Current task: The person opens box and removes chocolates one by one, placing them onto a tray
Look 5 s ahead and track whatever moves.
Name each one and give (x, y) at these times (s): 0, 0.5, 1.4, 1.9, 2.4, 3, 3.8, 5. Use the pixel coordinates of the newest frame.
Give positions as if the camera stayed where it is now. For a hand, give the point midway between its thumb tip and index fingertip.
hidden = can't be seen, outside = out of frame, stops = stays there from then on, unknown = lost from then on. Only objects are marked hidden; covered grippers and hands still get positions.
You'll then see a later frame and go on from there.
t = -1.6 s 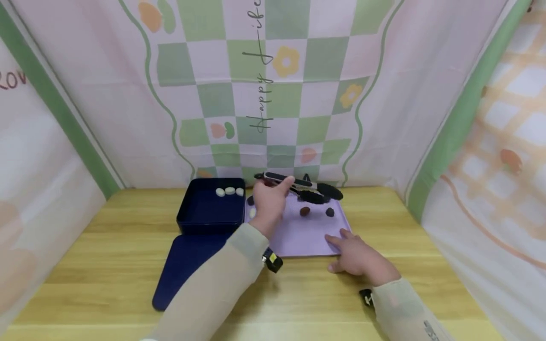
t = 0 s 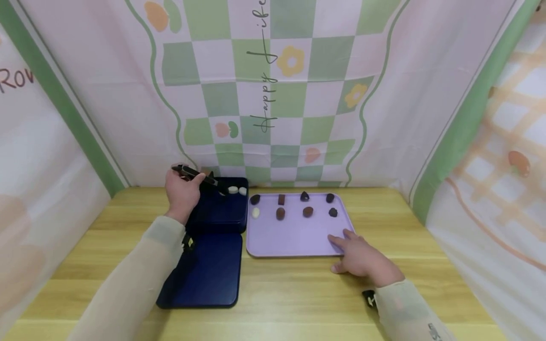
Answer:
black kitchen tongs: (200, 178) (203, 179) (200, 184) (191, 187) (185, 187) (213, 184) (249, 214) (247, 212)
white oval chocolate: (222, 193) (223, 195) (222, 201) (225, 202) (230, 197) (240, 208) (256, 227) (256, 227)
left hand: (208, 172) (210, 174) (210, 179) (195, 178) (188, 176) (218, 177) (263, 212) (253, 201)

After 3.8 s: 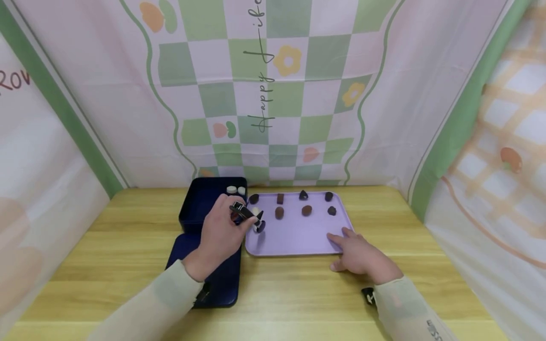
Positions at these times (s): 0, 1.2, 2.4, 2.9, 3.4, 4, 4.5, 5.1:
black kitchen tongs: (247, 215) (245, 213) (212, 178) (215, 181) (210, 181) (207, 183) (192, 180) (192, 180)
left hand: (261, 213) (251, 202) (218, 173) (225, 175) (221, 177) (216, 176) (193, 170) (189, 171)

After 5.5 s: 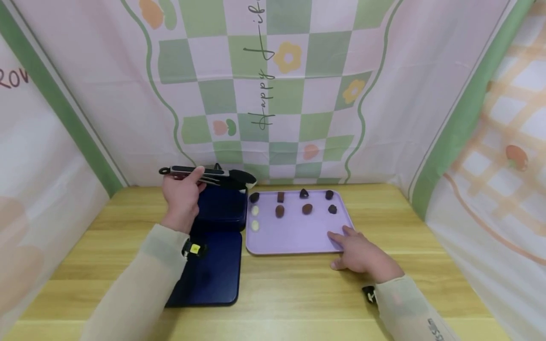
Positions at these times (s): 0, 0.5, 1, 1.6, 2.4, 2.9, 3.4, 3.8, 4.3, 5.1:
black kitchen tongs: (209, 175) (241, 192) (261, 212) (262, 214) (228, 180) (209, 176) (222, 176) (224, 178) (218, 178) (214, 180)
white oval chocolate: (250, 185) (277, 220) (283, 238) (282, 232) (281, 226) stops
white oval chocolate: (242, 189) (242, 189) (242, 189) (242, 189) (242, 189) (242, 189) (242, 189) (241, 190) (235, 192) (231, 192)
left hand: (208, 165) (247, 186) (270, 203) (273, 208) (234, 176) (217, 172) (230, 171) (231, 172) (228, 172) (228, 176)

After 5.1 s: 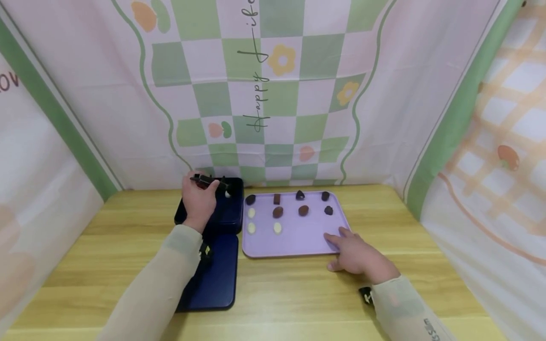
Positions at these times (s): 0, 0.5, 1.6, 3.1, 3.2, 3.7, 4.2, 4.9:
black kitchen tongs: (210, 183) (199, 182) (208, 178) (287, 211) (287, 211) (282, 204) (210, 180) (129, 210)
white oval chocolate: (227, 194) (229, 195) (250, 184) (305, 226) stops
left hand: (223, 178) (203, 175) (207, 171) (297, 207) (297, 206) (286, 199) (211, 177) (129, 203)

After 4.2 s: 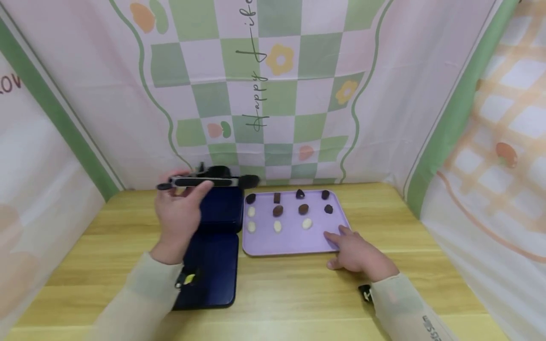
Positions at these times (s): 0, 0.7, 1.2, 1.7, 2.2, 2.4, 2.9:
black kitchen tongs: (209, 180) (130, 209) (131, 218) (138, 240) (141, 246) (140, 246) hidden
left hand: (210, 177) (130, 203) (128, 219) (141, 258) (144, 268) (143, 268) unknown

